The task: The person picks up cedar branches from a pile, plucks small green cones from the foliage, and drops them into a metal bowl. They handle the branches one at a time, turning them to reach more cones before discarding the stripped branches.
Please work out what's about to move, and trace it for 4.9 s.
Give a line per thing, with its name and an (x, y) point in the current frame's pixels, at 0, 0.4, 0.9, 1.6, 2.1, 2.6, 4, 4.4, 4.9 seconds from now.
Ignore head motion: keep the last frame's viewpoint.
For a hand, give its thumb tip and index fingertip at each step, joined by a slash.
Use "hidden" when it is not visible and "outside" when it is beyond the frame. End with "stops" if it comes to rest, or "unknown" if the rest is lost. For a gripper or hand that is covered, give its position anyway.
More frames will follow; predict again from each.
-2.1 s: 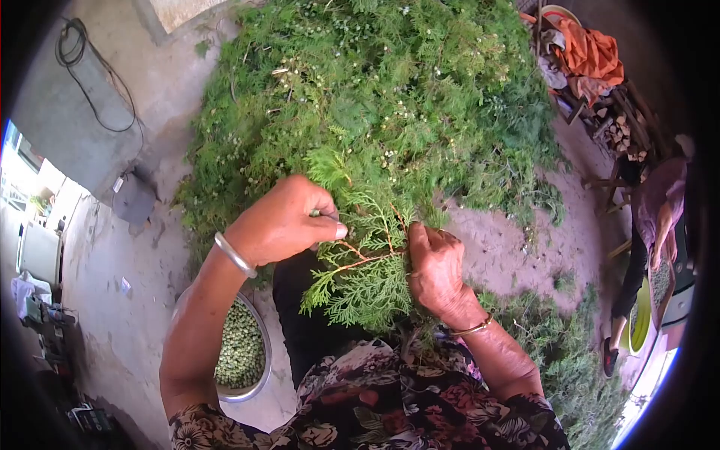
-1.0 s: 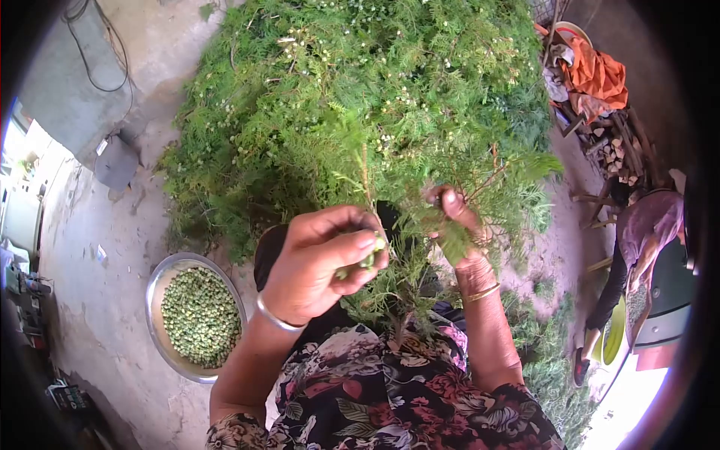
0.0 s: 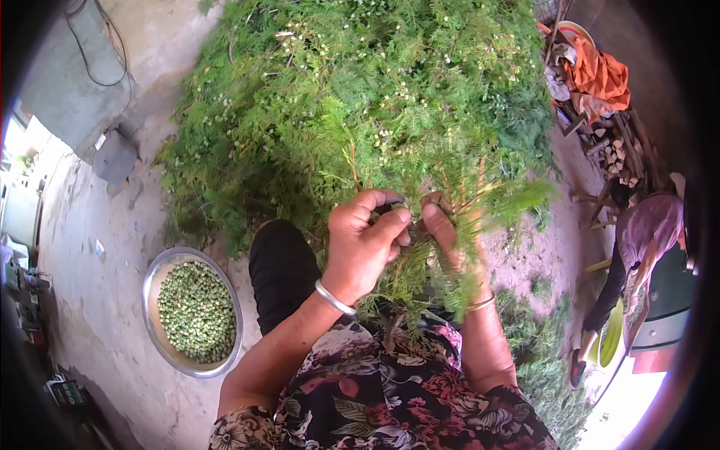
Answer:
long curved cedar branch: (422, 247) (421, 252) (420, 251) (407, 248) (323, 207) (322, 160) (388, 274) (397, 286) (405, 300)
handful of green cones: (254, 258) (229, 259) hidden hidden hidden hidden hidden hidden hidden
left hand: (407, 213)/(404, 204) (215, 244)/(229, 237) (157, 302)/(146, 299) (390, 311)/(392, 283) (350, 269)/(349, 255) (366, 206)/(358, 198) (306, 213)/(308, 205) (301, 225)/(306, 214) (295, 242)/(303, 228)
right hand: (430, 215)/(424, 204) (495, 199)/(477, 218) (493, 200)/(483, 218) (489, 200)/(477, 220) (387, 207)/(416, 162) (387, 242)/(383, 222) (493, 245)/(489, 255) (495, 249)/(495, 263) (503, 257)/(494, 272)

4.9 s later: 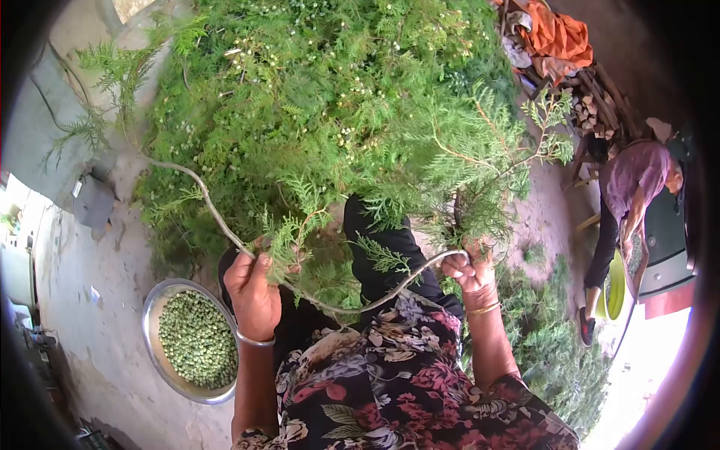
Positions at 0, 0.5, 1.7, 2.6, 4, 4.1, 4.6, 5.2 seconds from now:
long curved cedar branch: (382, 295) (480, 156) hidden hidden hidden hidden hidden hidden
fan-shaped cedar sprig: hidden hidden hidden (287, 168) (272, 184) (278, 169) (295, 126) (267, 170)
small cluster of pale cones: hidden hidden hidden hidden (258, 137) (256, 137) (148, 253) hidden
left hand: (263, 256)/(268, 241) (234, 260)/(244, 264) (180, 237)/(185, 238) (292, 250)/(286, 256) (254, 134)/(257, 137) (248, 134)/(257, 133) (148, 252)/(146, 248) (226, 167)/(241, 179)
right hand: (480, 234)/(473, 250) (485, 176)/(480, 159) (441, 188)/(435, 176) (313, 159)/(315, 159) (292, 186)/(289, 185) (292, 168)/(289, 167) (312, 110)/(315, 115) (282, 162)/(278, 157)

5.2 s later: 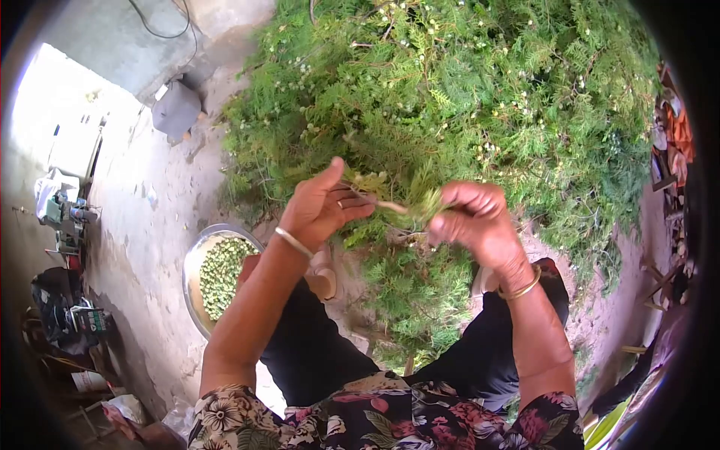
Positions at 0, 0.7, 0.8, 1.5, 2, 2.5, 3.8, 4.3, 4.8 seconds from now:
fan-shaped cedar sprig: (399, 202) (365, 129) (377, 133) (391, 155) (400, 164) (387, 158) (371, 154) (383, 154) (395, 171)
handful of green cones: hidden hidden hidden hidden hidden (492, 155) hidden hidden (465, 161)
left hand: (342, 166)/(356, 183) (356, 144)/(356, 145) (365, 148)/(366, 148) (389, 178)/(392, 186) (387, 190)/(389, 202) (368, 178)/(374, 189) (376, 179)/(381, 190) (384, 182)/(386, 191) (380, 194)/(381, 206)
right hand: (431, 220)/(428, 209) (449, 171)/(444, 163) (473, 144)/(471, 141) (457, 132)/(461, 148) (489, 130)/(485, 143) (489, 122)/(482, 134) (399, 183)/(409, 186) (427, 163)/(430, 178) (465, 118)/(453, 153)

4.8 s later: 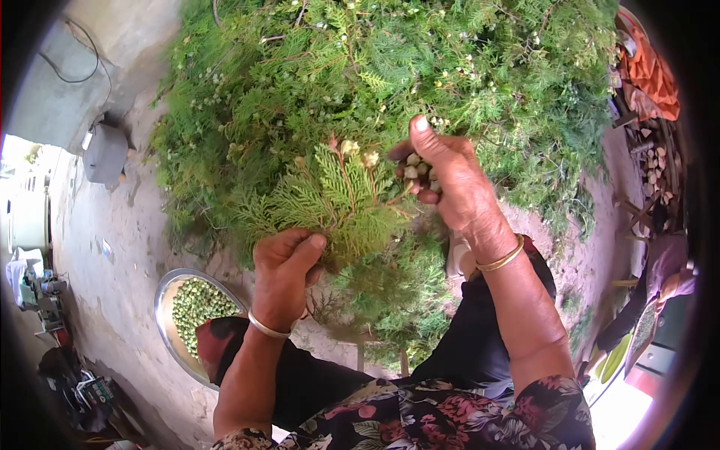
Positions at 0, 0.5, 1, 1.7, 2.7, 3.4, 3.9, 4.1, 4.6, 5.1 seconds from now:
fan-shaped cedar sprig: (332, 202) (328, 214) (317, 218) (316, 221) (348, 243) (402, 268) hidden hidden hidden hidden
thin woody cedar branch: hidden hidden hidden hidden hidden hidden hidden hidden (326, 236) (504, 211)
handful of green cones: (419, 172) (398, 172) (427, 171) hidden hidden (395, 175) (131, 386) hidden hidden hidden
left hand: (320, 236)/(325, 248) (317, 245)/(321, 262) (302, 251)/(311, 258) (320, 254)/(321, 251) (341, 281)/(341, 270) (375, 285)/(368, 277) (353, 286)/(358, 277) (346, 277)/(351, 270) (307, 231)/(324, 215) (392, 283)/(399, 262)
right hand: (412, 118)/(401, 161) (371, 181)/(378, 179) (407, 134)/(408, 148) (381, 152)/(390, 178) (367, 169)/(375, 183) (403, 108)/(376, 136) (80, 331)/(100, 336) (75, 331)/(95, 338) (321, 267)/(348, 230) (508, 171)/(502, 172)

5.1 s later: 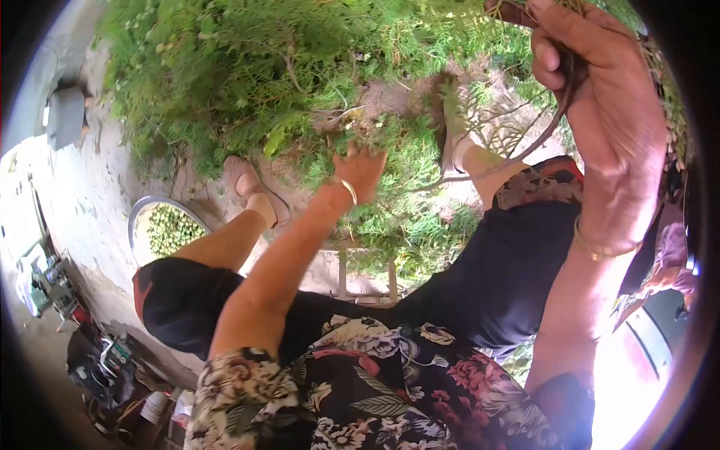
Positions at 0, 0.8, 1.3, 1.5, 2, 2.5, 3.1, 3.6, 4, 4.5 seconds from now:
thin woody cedar branch: (540, 79) (427, 15) (292, 99) (270, 135) (263, 153) (436, 64) hidden hidden hidden hidden
leafy cedar sprig: (360, 141) (335, 92) (295, 60) (259, 82) (235, 70) outside hidden hidden hidden hidden
left hand: (371, 180)/(380, 152) (343, 124)/(336, 86) (331, 89)/(322, 55) (263, 126)/(283, 91) (247, 117)/(287, 69) outside (316, 166)/(315, 171) (362, 181)/(352, 151) (359, 147)/(353, 139) (366, 130)/(366, 127)
right hand: (546, 11)/(533, 14) (431, 70)/(432, 47) (355, 196)/(350, 137) (452, 40)/(454, 42) (388, 47)/(379, 17) (430, 27)/(437, 15) (617, 288)/(626, 272) (478, 111)/(474, 53) (475, 153)/(485, 98) (467, 161)/(496, 112)

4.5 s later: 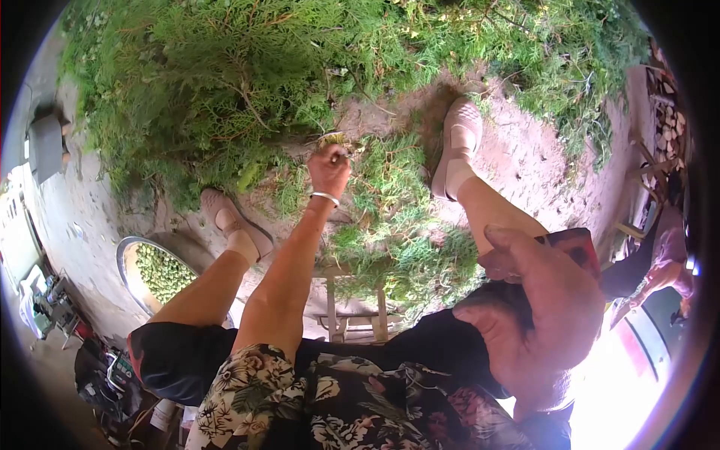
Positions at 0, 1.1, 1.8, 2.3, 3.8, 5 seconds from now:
cedar sprig with dense cone cluster: hidden hidden hidden hidden (287, 199) (56, 247)
left hand: (347, 158)/(346, 154) (568, 302)/(576, 237) (312, 183)/(273, 175) (420, 208)/(413, 175) (314, 241)/(321, 242) (65, 262)/(52, 238)
right hand: (448, 306)/(502, 232) (664, 210)/(591, 172) (638, 236)/(613, 263) (644, 258)/(612, 283) (521, 256)/(460, 268) (160, 428)/(167, 387)

